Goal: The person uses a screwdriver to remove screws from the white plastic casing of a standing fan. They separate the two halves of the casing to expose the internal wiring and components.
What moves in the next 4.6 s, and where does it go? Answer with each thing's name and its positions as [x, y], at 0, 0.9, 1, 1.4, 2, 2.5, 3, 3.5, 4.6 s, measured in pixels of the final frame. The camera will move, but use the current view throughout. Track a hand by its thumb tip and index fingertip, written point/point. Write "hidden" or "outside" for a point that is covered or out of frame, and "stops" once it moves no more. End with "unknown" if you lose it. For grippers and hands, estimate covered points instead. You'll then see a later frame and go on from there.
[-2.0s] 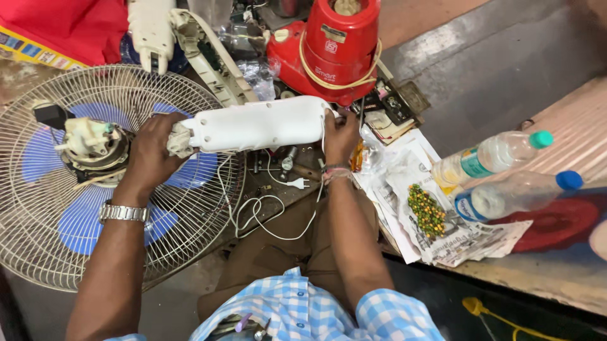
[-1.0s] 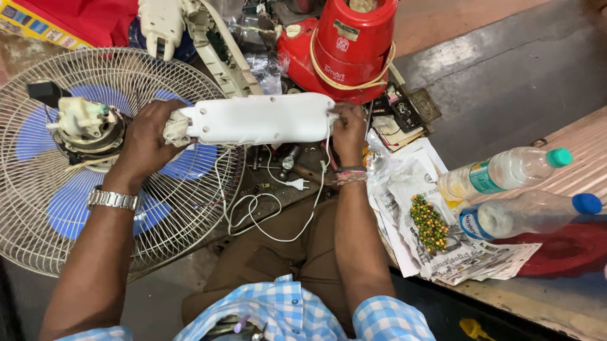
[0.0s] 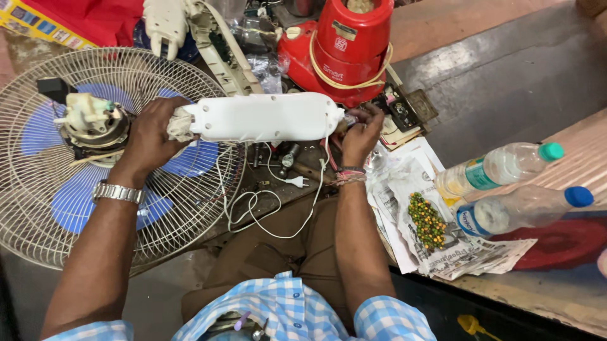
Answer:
right hand: [351, 123]/[362, 101] [353, 123]/[366, 100] [344, 125]/[356, 102] [353, 122]/[363, 101] [353, 119]/[363, 102] [338, 116]/[341, 100] [333, 110]/[344, 102] [331, 108]/[339, 100] [353, 111]/[357, 109]

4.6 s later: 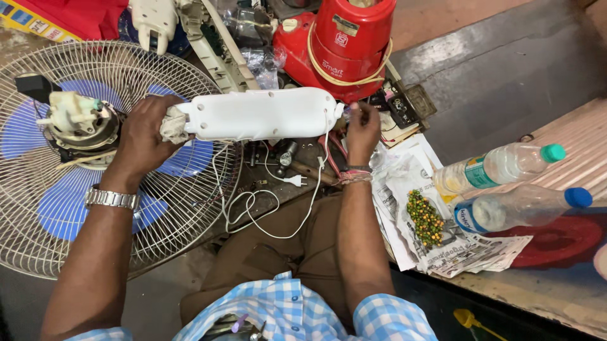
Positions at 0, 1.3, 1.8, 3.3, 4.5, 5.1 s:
right hand: [354, 109]/[357, 107] [336, 112]/[339, 101] [337, 115]/[339, 99] [339, 112]/[344, 101] [341, 108]/[354, 102] [341, 111]/[352, 103]

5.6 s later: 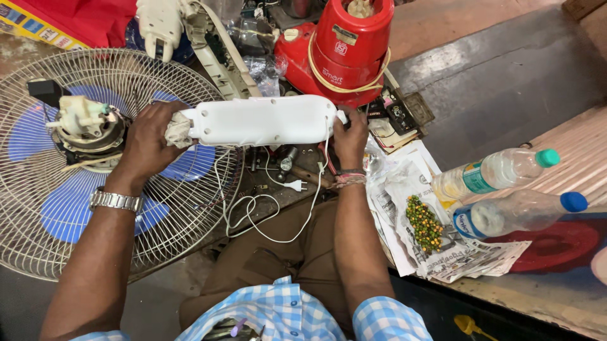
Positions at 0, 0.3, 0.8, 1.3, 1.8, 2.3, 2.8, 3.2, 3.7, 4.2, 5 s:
off-white cloth rag: [178, 130] [177, 131] [177, 131] [177, 132] [178, 132] [178, 132] [175, 134] [175, 135] [165, 132] [151, 111] [146, 116]
small white plastic knob: [341, 117] [344, 116] [343, 117] [344, 121] [346, 116] [369, 120] [390, 133] hidden hidden hidden hidden
left hand: [183, 142]/[185, 107] [187, 144]/[185, 109] [181, 145]/[184, 108] [186, 143]/[185, 110] [189, 143]/[186, 110] [184, 145]/[184, 110] [187, 147]/[183, 112] [188, 146]/[182, 112] [185, 144]/[175, 108] [190, 134]/[175, 81] [181, 134]/[167, 95]
right hand: [338, 119]/[342, 110] [339, 116]/[350, 114] [332, 116]/[345, 111] [357, 114]/[358, 112] [344, 118]/[350, 109] [361, 121]/[365, 109] [386, 134]/[399, 124] [345, 130]/[345, 119] [347, 133]/[347, 116] [348, 128]/[355, 111] [350, 127]/[362, 108]

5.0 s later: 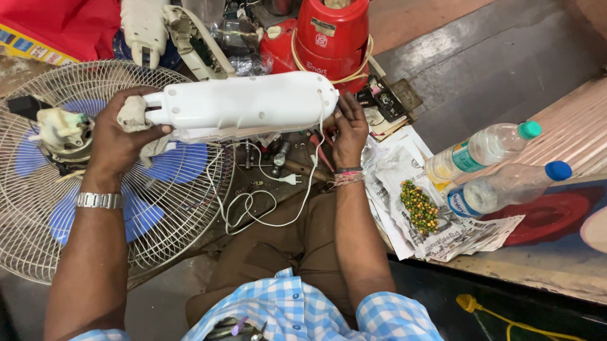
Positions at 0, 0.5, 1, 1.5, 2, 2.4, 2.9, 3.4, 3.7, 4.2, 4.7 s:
white plastic casing cover: [247, 102] [249, 110] [251, 111] [253, 121] [276, 149] [302, 172] [311, 169] [299, 178] [307, 169] stops
white fan housing with blue switch: [237, 135] [236, 120] stops
off-white cloth rag: [136, 116] [146, 122] [151, 127] [145, 132] [183, 174] [236, 221] [257, 216] [240, 224] [227, 197] [262, 212] [255, 186]
white power cord with plug: [277, 224] [277, 224] [281, 223] [277, 231] [279, 231] [268, 234] [264, 236] stops
left hand: [171, 131]/[154, 94] [180, 139]/[165, 99] [180, 138]/[170, 102] [175, 146]/[165, 108] [206, 190]/[201, 148] [219, 233]/[238, 193] [243, 220]/[255, 194] [258, 229]/[248, 220] [204, 180]/[229, 170] [250, 226]/[271, 199] [270, 200]/[250, 166]
right hand: [338, 114]/[348, 95] [331, 116]/[333, 115] [334, 113]/[335, 110] [336, 111]/[334, 106] [359, 127]/[358, 119] [364, 131]/[365, 126] [367, 131]/[374, 123] [338, 135]/[343, 122] [214, 238]/[211, 191] [262, 187]/[262, 190] [287, 185]/[251, 170]

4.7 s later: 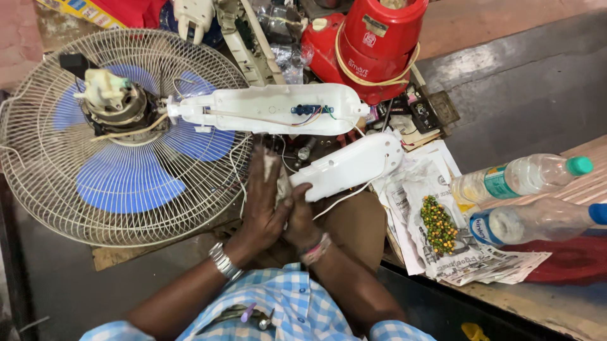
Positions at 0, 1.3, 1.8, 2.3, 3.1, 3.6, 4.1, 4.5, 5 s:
off-white cloth rag: [278, 180] [169, 176] [166, 174] [167, 171] [168, 169] [156, 174] [100, 161] stops
left hand: [291, 197]/[277, 160] [192, 163]/[182, 169] [192, 163]/[181, 170] [192, 163]/[181, 169] [194, 162]/[181, 168] [190, 162]/[176, 167] [190, 160]/[164, 139] [235, 135]/[216, 95] [234, 133]/[220, 97]
right hand: [310, 184]/[275, 162] outside unknown

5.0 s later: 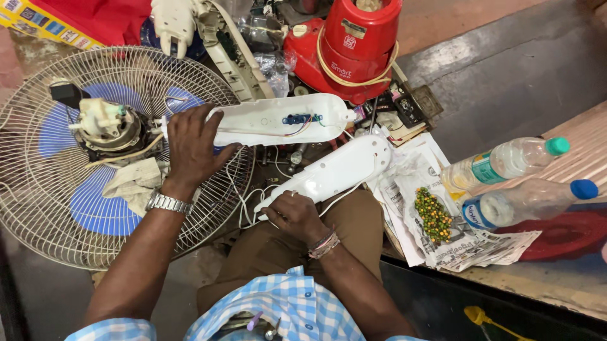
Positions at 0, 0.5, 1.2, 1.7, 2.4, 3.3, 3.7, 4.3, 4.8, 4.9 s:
sleeved switch wire bundle: [256, 133] [256, 133] [256, 133] [249, 136] [315, 190] [317, 193] [322, 193] [323, 194] stops
left hand: [235, 146]/[220, 112] [235, 148]/[217, 111] [187, 131]/[184, 104] [193, 129]/[191, 107] [210, 128]/[198, 109] [216, 131]/[207, 117] [218, 131]/[210, 120] [233, 141]/[217, 118] [232, 142]/[220, 122] [232, 143]/[221, 123]
right hand: [264, 210]/[274, 211] [264, 210]/[274, 213] [267, 202]/[273, 200] [229, 147]/[238, 126] [303, 176]/[312, 181] [299, 146]/[314, 125] [319, 149]/[317, 127] [316, 154]/[313, 135] [314, 162]/[305, 143] [313, 163]/[304, 143]

